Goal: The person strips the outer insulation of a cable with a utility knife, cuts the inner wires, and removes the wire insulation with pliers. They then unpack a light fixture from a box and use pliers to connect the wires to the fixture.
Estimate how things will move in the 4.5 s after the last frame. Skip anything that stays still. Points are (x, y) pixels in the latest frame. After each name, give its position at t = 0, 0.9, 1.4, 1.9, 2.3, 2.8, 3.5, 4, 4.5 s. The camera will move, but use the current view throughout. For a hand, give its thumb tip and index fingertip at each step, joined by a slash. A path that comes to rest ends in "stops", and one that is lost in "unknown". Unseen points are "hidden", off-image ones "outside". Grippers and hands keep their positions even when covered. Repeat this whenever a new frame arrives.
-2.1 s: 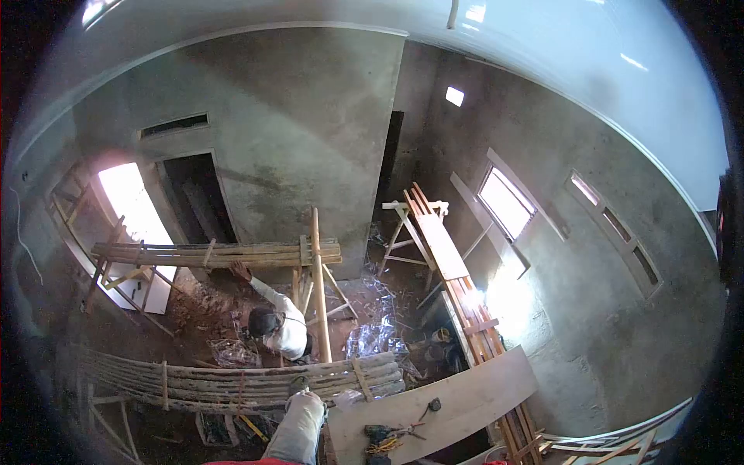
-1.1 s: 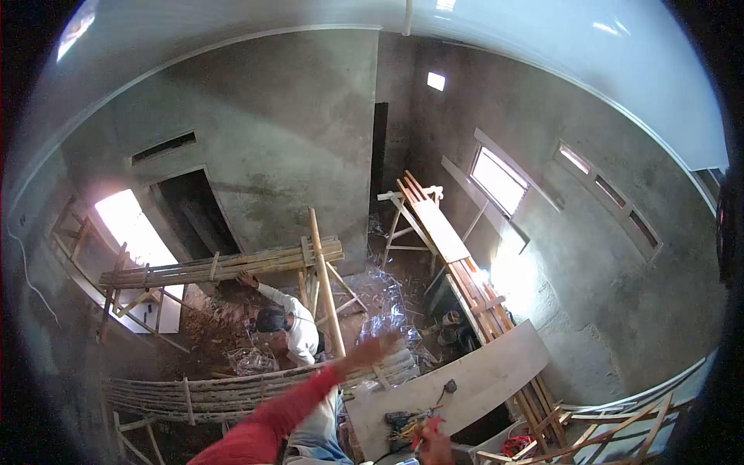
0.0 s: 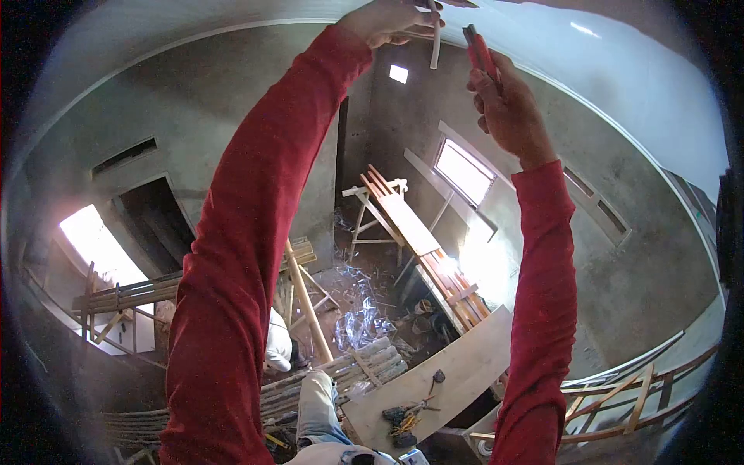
red utility knife: (481, 58) (464, 67) (453, 58) (452, 58) (450, 59) (448, 65) (450, 76) (450, 83) (449, 96)
right hand: (477, 62)/(477, 47) (450, 83)/(454, 68) (464, 56)/(448, 55) (461, 56)/(450, 56) (457, 64)/(452, 74) (455, 66)/(445, 73) (458, 77)/(451, 76) (460, 84)/(449, 89) (457, 97)/(449, 101)

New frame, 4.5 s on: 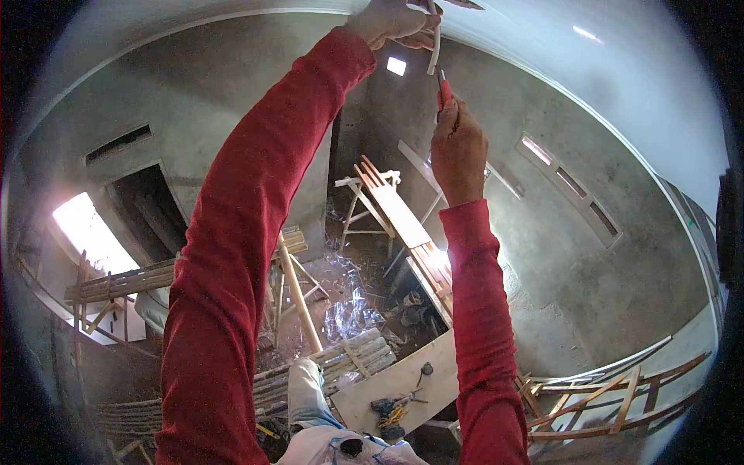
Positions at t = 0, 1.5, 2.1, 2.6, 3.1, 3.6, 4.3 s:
red utility knife: (445, 95) (449, 58) (448, 60) (446, 65) (440, 67) (450, 79) (433, 117)
white electrical cable: (437, 35) (422, 35) (421, 35) (420, 36) (417, 43) (417, 48) (430, 49)
left hand: (436, 20)/(438, 14) (424, 33)/(421, 33) (415, 53)/(410, 47) (413, 57)/(416, 48) (414, 71)/(417, 55) (409, 65)/(414, 61) (425, 68)/(425, 63)
right hand: (454, 97)/(446, 100) (421, 51)/(419, 55) (419, 56)/(415, 52) (419, 57)/(413, 54) (409, 69)/(413, 56) (419, 77)/(421, 74) (430, 120)/(437, 126)

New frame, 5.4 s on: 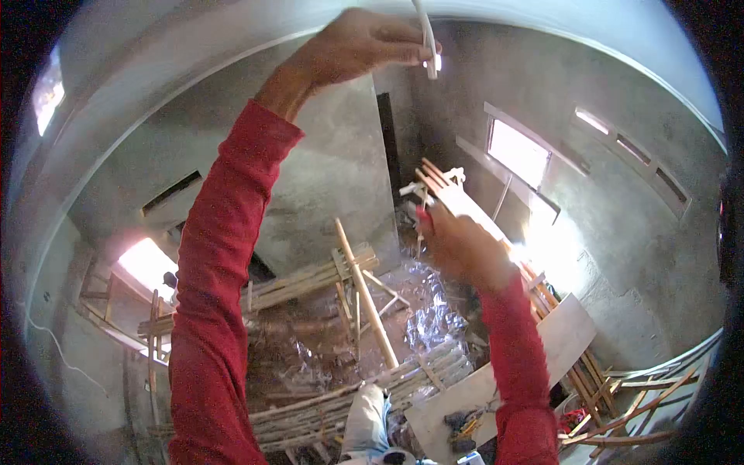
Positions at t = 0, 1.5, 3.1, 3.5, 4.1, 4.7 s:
red utility knife: (423, 219) (449, 70) hidden (465, 397) (459, 415) (454, 449)
white electrical cable: (428, 37) (409, 29) hidden hidden hidden hidden
left hand: (426, 56)/(429, 47) (408, 60)/(397, 56) unknown
right hand: (428, 225)/(435, 216) (414, 68)/(420, 62) unknown

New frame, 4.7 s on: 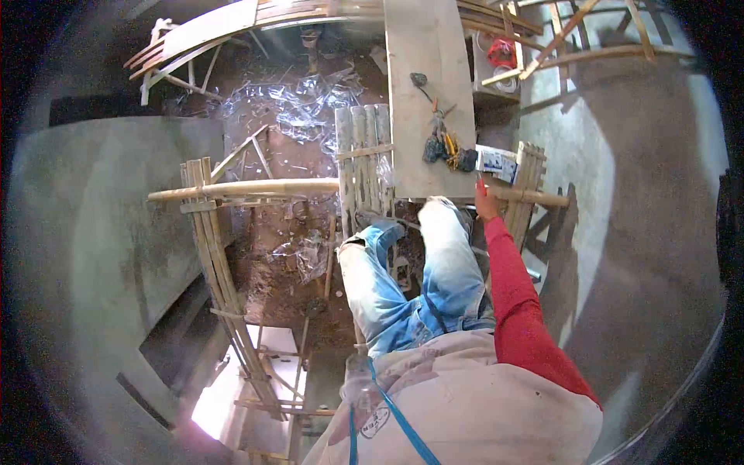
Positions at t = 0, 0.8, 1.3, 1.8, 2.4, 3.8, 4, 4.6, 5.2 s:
red utility knife: (480, 186) (419, 134) stops
yellow and black pliers: (449, 144) (449, 144) (445, 136) (408, 93) hidden hidden hidden hidden hidden
right hand: (473, 188)/(477, 188) (415, 137)/(422, 138) (443, 139)/(456, 132) (396, 96)/(389, 81) unknown

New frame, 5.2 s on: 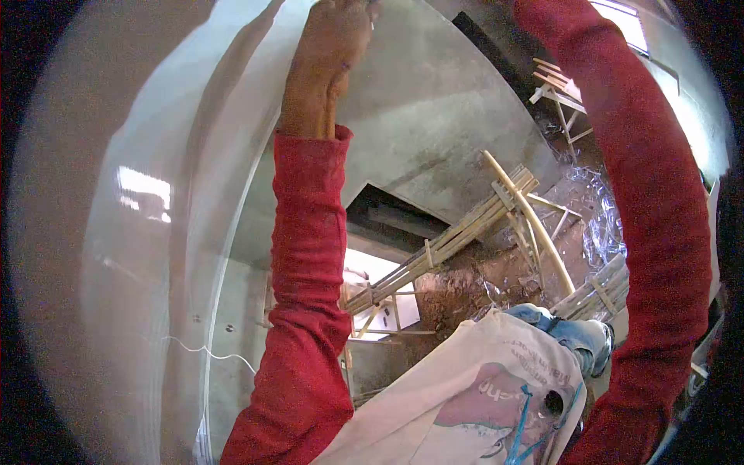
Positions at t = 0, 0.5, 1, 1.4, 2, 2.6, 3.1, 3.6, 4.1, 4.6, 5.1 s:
yellow and black pliers: hidden hidden hidden (442, 23) outside (437, 39) (417, 15) (416, 30) (418, 3) outside (439, 10)

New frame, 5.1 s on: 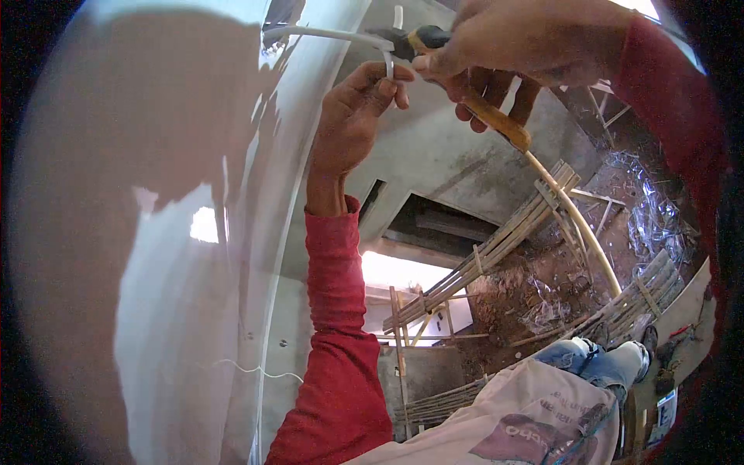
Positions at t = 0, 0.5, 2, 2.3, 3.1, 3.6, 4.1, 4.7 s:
white electrical cable: (355, 37) (342, 45) (373, 60) (369, 46) (349, 76) (361, 37) (343, 49) (332, 49)
yellow and black pliers: (442, 60) (442, 57) (493, 110) (443, 43) (620, 290) (603, 261) (586, 191) (524, 112)
left hand: (393, 75)/(409, 73) (383, 81)/(394, 90) (416, 66)/(414, 103) (407, 57)/(408, 89) (371, 127)/(384, 103) (374, 59)/(347, 63) (422, 63)/(422, 66) (396, 38)/(402, 35)
right hand: (416, 63)/(472, 101) (417, 71)/(476, 101) (498, 119)/(521, 105) (485, 42)/(491, 48) (633, 270)/(626, 272) (595, 275)/(598, 272) (583, 209)/(590, 179) (527, 144)/(547, 118)

